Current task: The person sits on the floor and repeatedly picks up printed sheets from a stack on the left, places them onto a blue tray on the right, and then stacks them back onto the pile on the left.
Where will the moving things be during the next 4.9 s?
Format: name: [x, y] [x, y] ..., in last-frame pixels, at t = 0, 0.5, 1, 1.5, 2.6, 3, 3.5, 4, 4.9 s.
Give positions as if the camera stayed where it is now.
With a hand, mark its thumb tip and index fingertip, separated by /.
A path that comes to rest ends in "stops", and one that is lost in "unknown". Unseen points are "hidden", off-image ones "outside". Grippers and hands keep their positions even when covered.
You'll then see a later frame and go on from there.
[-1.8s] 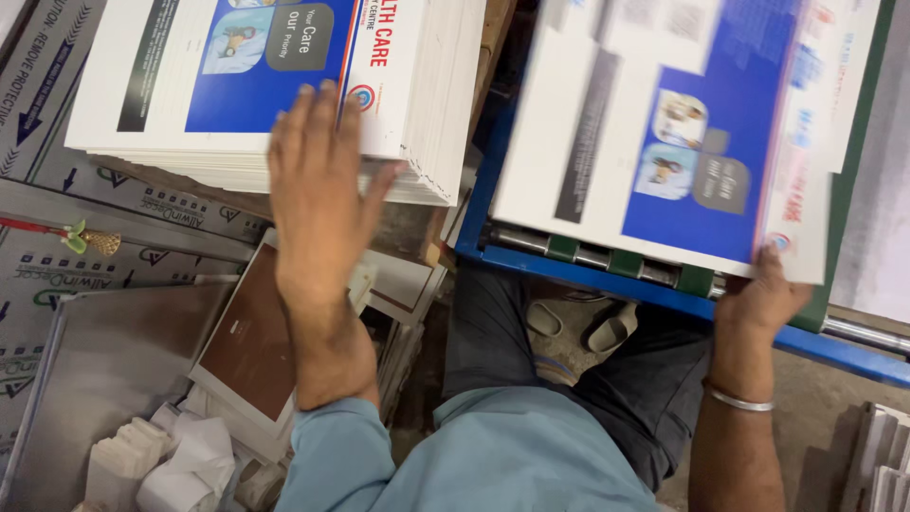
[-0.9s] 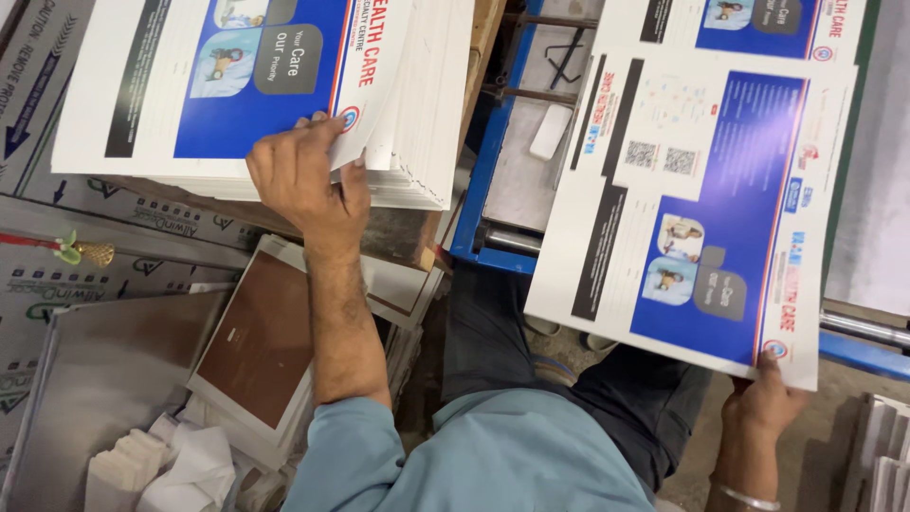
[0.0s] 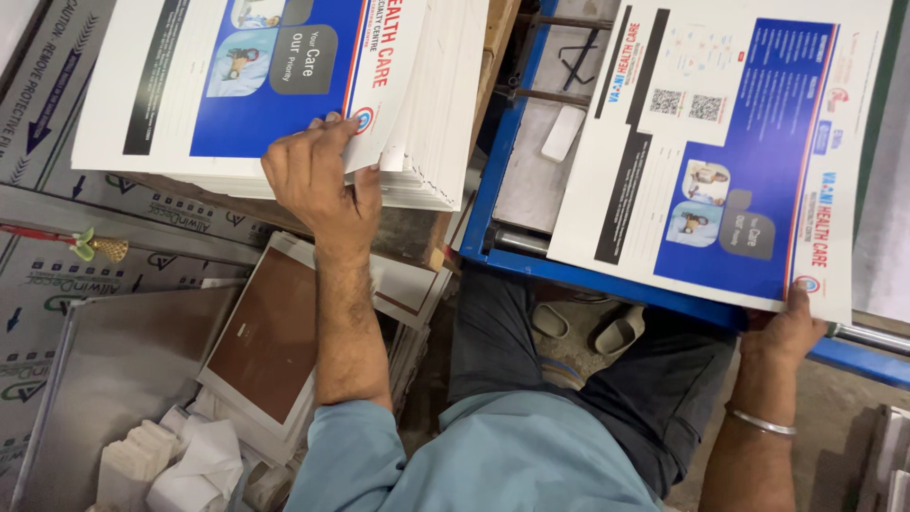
printed health care sheet: [718, 149] [739, 83] [739, 83] [739, 83] [739, 83] [739, 83] hidden hidden hidden
printed health care sheet: [249, 71] [255, 70] [292, 88] [565, 123] [692, 216] [706, 202] [708, 150] [778, 41] [778, 41]
printed health care sheet: hidden hidden hidden [229, 74] [248, 74] [252, 69] [240, 77] [240, 74] [586, 126]
left hand: [376, 154]/[352, 120] [381, 152]/[348, 112] [393, 179]/[397, 117] [498, 264]/[476, 190] [373, 160]/[348, 126] [375, 164]/[349, 127] [381, 160]/[348, 133] [383, 162]/[338, 123] [477, 254]/[450, 183]
right hand: [803, 280]/[801, 268] [791, 302]/[787, 296] [682, 251]/[663, 224] [718, 215]/[732, 188] [777, 354]/[797, 337] [789, 337]/[802, 319] [796, 276]/[796, 267] [771, 297]/[763, 291] [729, 217]/[740, 187]

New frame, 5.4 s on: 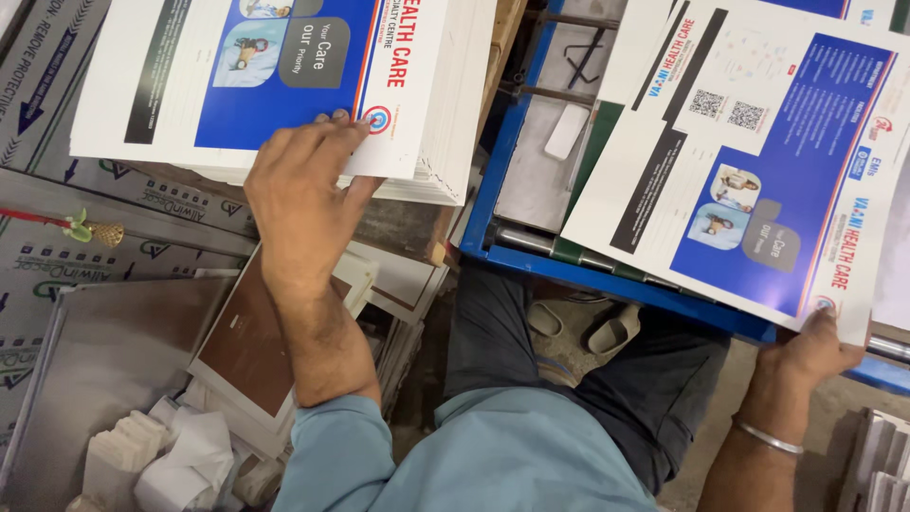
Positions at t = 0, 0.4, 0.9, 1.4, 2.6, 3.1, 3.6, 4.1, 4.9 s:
printed health care sheet: [739, 164] [713, 201] [707, 214] [721, 162] [760, 21] [760, 21] [760, 21] [760, 21] hidden
printed health care sheet: [256, 71] [247, 66] [258, 58] [253, 61] [474, 118] [722, 173] [719, 213] [704, 246] [725, 147]
left hand: [379, 165]/[362, 124] [370, 146]/[350, 113] [375, 154]/[354, 121] [378, 155]/[353, 122] [626, 328]/[629, 264] outside outside [433, 287]/[438, 335] [373, 160]/[371, 139]
right hand: [830, 301]/[847, 283] [786, 343]/[801, 329] [787, 355]/[799, 338] [801, 295]/[811, 282] [647, 252]/[632, 231] [789, 316]/[808, 302] [788, 362]/[819, 352] [773, 395]/[802, 378] [800, 279]/[812, 261]

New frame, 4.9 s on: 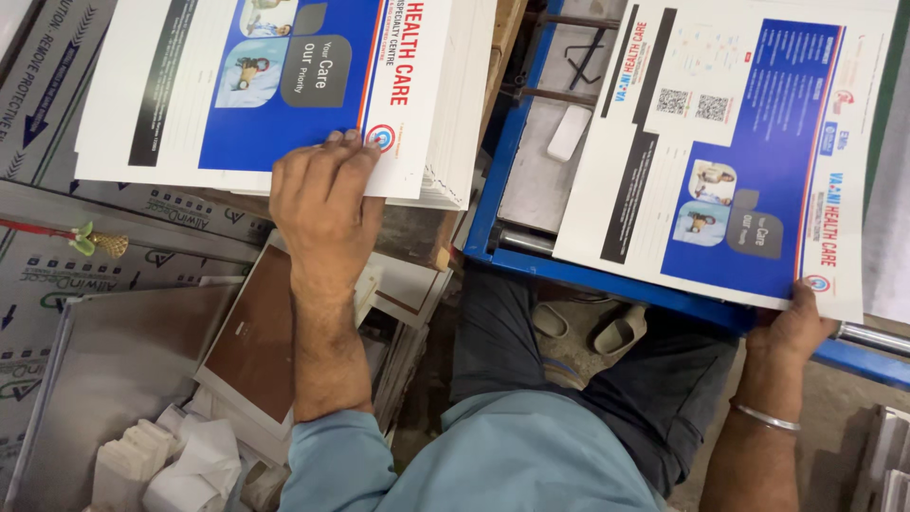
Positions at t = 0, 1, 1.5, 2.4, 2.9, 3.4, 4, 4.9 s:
printed health care sheet: [725, 149] outside outside outside outside outside hidden hidden
printed health care sheet: [263, 78] [318, 92] [603, 143] [707, 228] [731, 207] [738, 168] [804, 25] [804, 25]
printed health care sheet: hidden hidden [247, 70] [247, 45] [236, 24] [237, 34] [250, 45] [246, 52]
left hand: [372, 169]/[370, 149] [404, 182]/[417, 126] [469, 276]/[444, 203] [370, 145]/[353, 121] [376, 167]/[349, 136] [377, 175]/[349, 140] [370, 167]/[349, 142] [349, 164]/[330, 124]
right hand: [804, 280]/[816, 262] [643, 259]/[625, 223] [746, 232]/[761, 205] [771, 376]/[786, 361] [788, 348]/[800, 332] [797, 321]/[795, 310] [735, 366]/[731, 361] [716, 335]/[708, 325]

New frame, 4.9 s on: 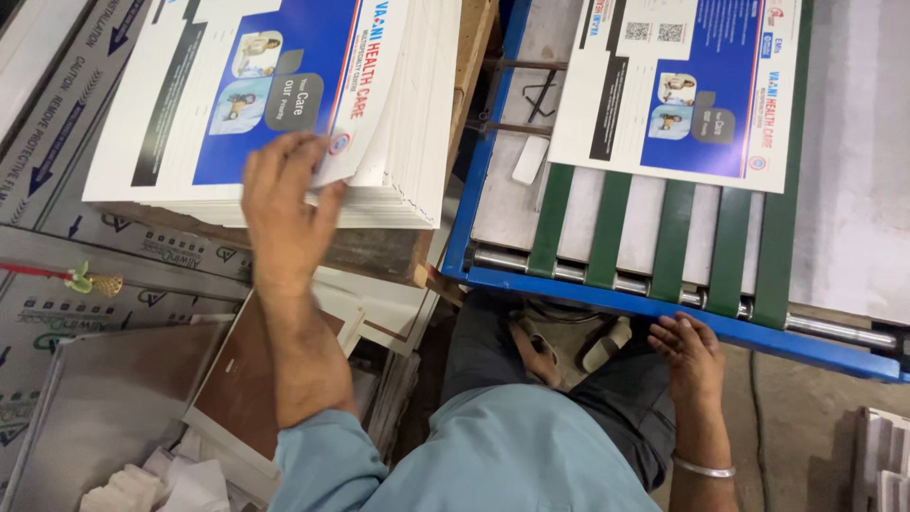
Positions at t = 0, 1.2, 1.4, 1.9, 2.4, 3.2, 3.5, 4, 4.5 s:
printed health care sheet: [249, 85] [643, 144] [630, 160] [639, 130] [640, 65] stops
printed health care sheet: hidden [254, 103] [260, 94] [255, 86] [262, 86] [399, 106] [492, 97] [637, 107] [618, 146]
printed health care sheet: hidden hidden hidden hidden hidden [167, 86] [167, 86] [252, 82] [244, 79]
left hand: [335, 171]/[319, 138] [361, 180]/[345, 147] [373, 189]/[350, 147] [375, 178]/[348, 149] [381, 175]/[346, 151] [528, 247]/[539, 203] [488, 275]/[478, 217] [361, 177]/[343, 141] [355, 160]/[335, 135]
right hand: [686, 322]/[678, 314] [780, 280]/[793, 265] [769, 327]/[778, 311] [762, 273]/[774, 264] [759, 286]/[753, 285] [582, 241]/[564, 205] [667, 215]/[677, 189] [785, 258]/[803, 248] [750, 316]/[765, 301]

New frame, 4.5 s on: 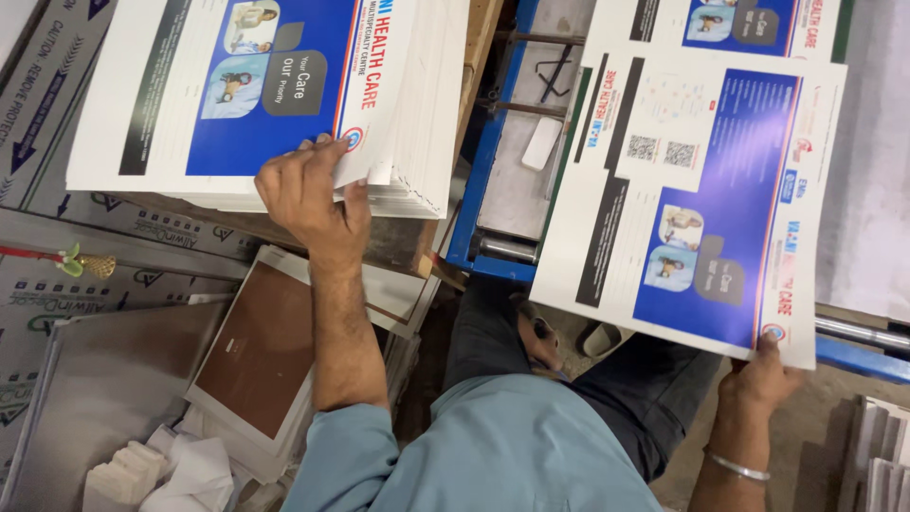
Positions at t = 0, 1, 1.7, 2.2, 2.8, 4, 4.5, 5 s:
printed health care sheet: [690, 199] [694, 188] [742, 174] [742, 174] [742, 174] [742, 174] [742, 174] hidden
printed health care sheet: [242, 78] [234, 97] [257, 109] [258, 94] [235, 77] [719, 161] [751, 115] [780, 45]
printed health care sheet: hidden hidden hidden hidden [373, 125] [270, 71] [275, 68] [278, 68]
left hand: [364, 169]/[343, 138] [362, 182]/[336, 148] [376, 187]/[351, 155] [378, 194]/[352, 159] [324, 161]/[317, 127] [365, 179]/[357, 152] [359, 181]/[354, 156] [359, 205]/[355, 160]
right hand: [767, 329]/[784, 313] [775, 281]/[769, 274] [716, 354]/[714, 346] [687, 358]/[681, 348] [695, 279]/[684, 263] [776, 319]/[793, 301] [787, 253]/[797, 245] [772, 274]/[765, 271]

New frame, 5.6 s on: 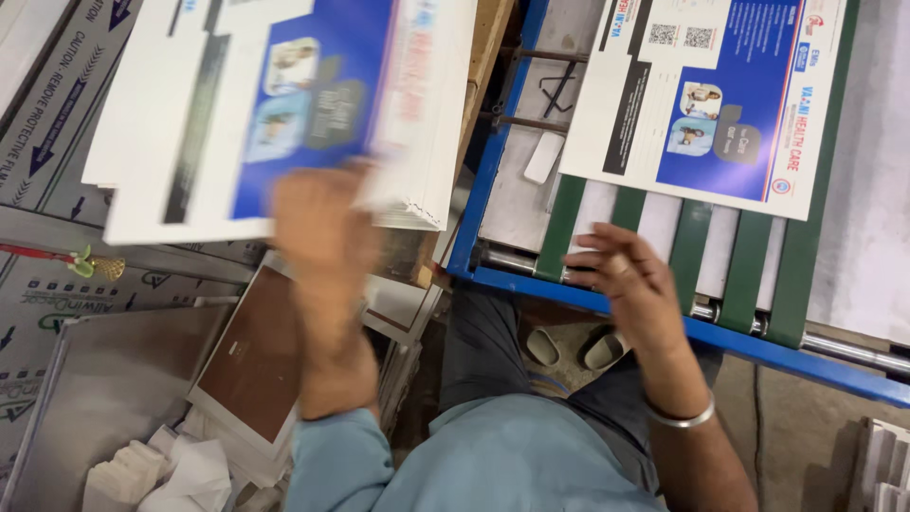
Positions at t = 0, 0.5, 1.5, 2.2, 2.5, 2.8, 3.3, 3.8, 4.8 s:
printed health care sheet: [277, 107] [543, 146] [658, 228] [663, 175] [666, 135] stops
printed health care sheet: hidden [237, 87] [251, 92] [254, 91] [256, 89] [253, 89] [414, 131] [665, 131] [671, 238]
printed health care sheet: hidden hidden hidden hidden hidden hidden [169, 106] [169, 106] [250, 92]
left hand: [368, 194]/[363, 161] [471, 298]/[459, 239] [372, 190]/[347, 164] [388, 190]/[353, 160] [384, 189]/[352, 150] [357, 204]/[343, 151] [561, 299]/[561, 236] [382, 192]/[349, 139] [374, 185]/[352, 157]
right hand: [616, 258]/[598, 228] [697, 233]/[704, 209] [754, 373]/[765, 359] [774, 294]/[777, 287] [772, 310]/[764, 309] [741, 307]/[735, 302] [594, 255]/[577, 228] [765, 269]/[780, 259] [757, 378]/[768, 364]

